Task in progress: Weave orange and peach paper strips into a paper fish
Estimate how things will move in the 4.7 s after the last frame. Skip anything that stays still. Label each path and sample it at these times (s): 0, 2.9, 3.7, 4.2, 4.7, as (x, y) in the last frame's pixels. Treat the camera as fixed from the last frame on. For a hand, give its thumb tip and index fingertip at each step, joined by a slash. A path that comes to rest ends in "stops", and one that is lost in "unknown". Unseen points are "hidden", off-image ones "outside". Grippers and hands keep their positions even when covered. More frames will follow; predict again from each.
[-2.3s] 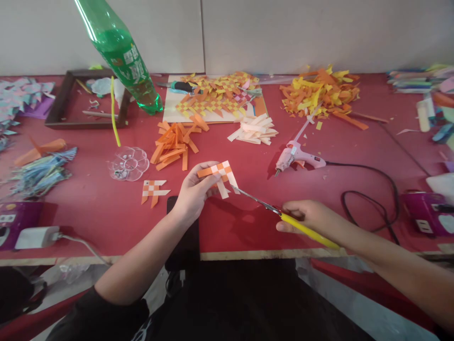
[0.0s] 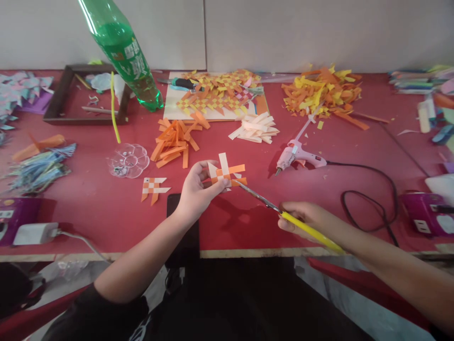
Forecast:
right hand: (271, 226)/(293, 225) (282, 216)/(296, 224) (275, 230)/(291, 230) stops

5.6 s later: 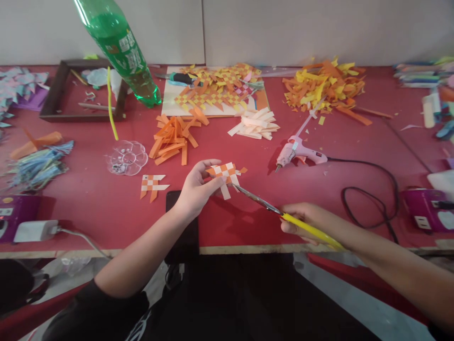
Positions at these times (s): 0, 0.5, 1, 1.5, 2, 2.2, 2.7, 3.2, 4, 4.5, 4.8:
orange and peach woven paper fish: (226, 174) (225, 169) (216, 169) (219, 168) (220, 166) (224, 168) (228, 172) stops
yellow-handled scissors: (287, 216) (293, 208) (294, 210) (295, 214) (291, 215) (289, 213) (288, 219) stops
left hand: (226, 175)/(218, 165) (220, 170)/(214, 169) (220, 171)/(214, 164) (224, 172)/(218, 163) (222, 171)/(216, 162) (226, 174)/(219, 163) (229, 177)/(224, 167) stops
right hand: (276, 232)/(292, 226) (278, 218)/(299, 217) (281, 221)/(296, 223) (282, 223)/(297, 226) (278, 225)/(296, 227) (276, 224)/(295, 228) (276, 229)/(295, 228) (277, 231)/(294, 232) (276, 231)/(292, 232) stops

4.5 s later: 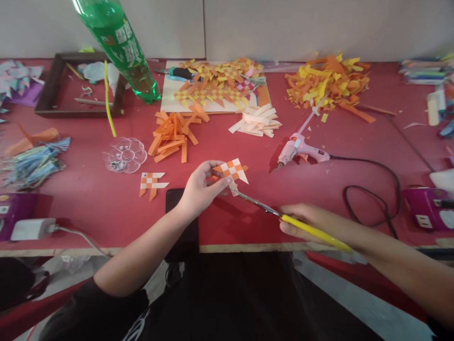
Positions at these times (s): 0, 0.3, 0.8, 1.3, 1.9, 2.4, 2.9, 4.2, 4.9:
orange and peach woven paper fish: (232, 170) (232, 171) (232, 171) (232, 171) (228, 167) (214, 169) (214, 168) (223, 183) (222, 182)
yellow-handled scissors: (286, 218) (286, 218) (286, 218) (285, 218) (286, 217) (290, 211) (288, 210) (283, 208) (282, 208)
left hand: (231, 176)/(225, 168) (230, 176)/(225, 168) (230, 176)/(225, 168) (230, 175)/(224, 168) (227, 173)/(221, 168) (226, 171)/(214, 168) (224, 167)/(215, 172) (232, 178)/(225, 169) (231, 178)/(224, 169)
right hand: (275, 231)/(294, 230) (274, 232)/(294, 229) (275, 230)/(294, 229) (274, 231)/(294, 229) (276, 234)/(296, 226) (278, 217)/(293, 222) (276, 215)/(290, 220) (266, 218)/(289, 218) (266, 220)/(288, 219)

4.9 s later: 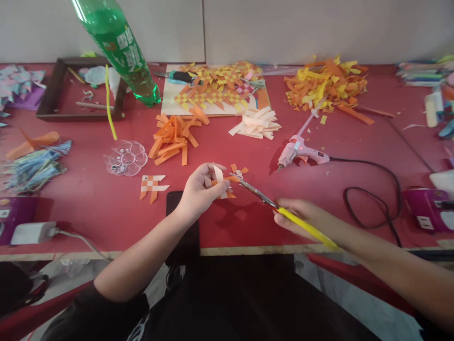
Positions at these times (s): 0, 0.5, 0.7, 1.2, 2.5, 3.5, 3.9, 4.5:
orange and peach woven paper fish: (222, 185) (222, 185) (222, 185) (222, 185) (216, 172) (221, 169) (246, 193) (245, 182)
yellow-handled scissors: (282, 210) (282, 210) (282, 210) (281, 210) (288, 204) (274, 198) (286, 206) (286, 206)
left hand: (231, 180)/(225, 172) (231, 181)/(224, 171) (232, 181)/(225, 171) (232, 180)/(224, 171) (217, 166)/(209, 161) (223, 169)/(217, 165) (241, 195)/(244, 185) (150, 158)/(108, 132)
right hand: (267, 222)/(289, 221) (267, 221)/(291, 220) (266, 221)/(289, 219) (266, 222)/(290, 218) (277, 209)/(292, 221) (277, 205)/(283, 194) (267, 195)/(260, 186) (255, 178)/(252, 175)

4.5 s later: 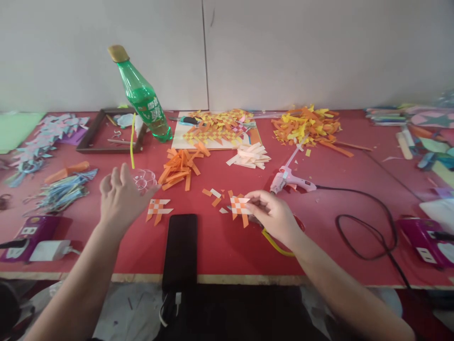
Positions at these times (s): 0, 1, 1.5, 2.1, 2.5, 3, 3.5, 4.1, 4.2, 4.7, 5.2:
orange and peach woven paper fish: (239, 207) (268, 219) (265, 220) (261, 221) hidden hidden hidden hidden hidden hidden hidden
clear flower-shaped plastic container: (141, 182) (152, 187) (228, 206) (232, 205) (232, 210) (232, 212) (231, 211) (231, 212) (230, 211) (225, 196) (225, 194)
left hand: (160, 184)/(131, 164) (168, 196)/(135, 167) (242, 230)/(220, 178) (221, 202)/(226, 192) (223, 207)/(229, 196) (224, 208)/(230, 200) (224, 207)/(229, 198) (227, 207)/(231, 201) (226, 206)/(229, 199) (220, 198)/(221, 189) (218, 197)/(220, 186)
right hand: (248, 204)/(246, 201) (281, 214)/(281, 213) (242, 194)/(243, 190) (243, 192)/(240, 191) (232, 205)/(237, 215) (233, 207)/(236, 213) (232, 204)/(238, 212) (234, 202)/(234, 209) (235, 202)/(237, 210) (244, 207)/(237, 200) (234, 201)/(224, 194)

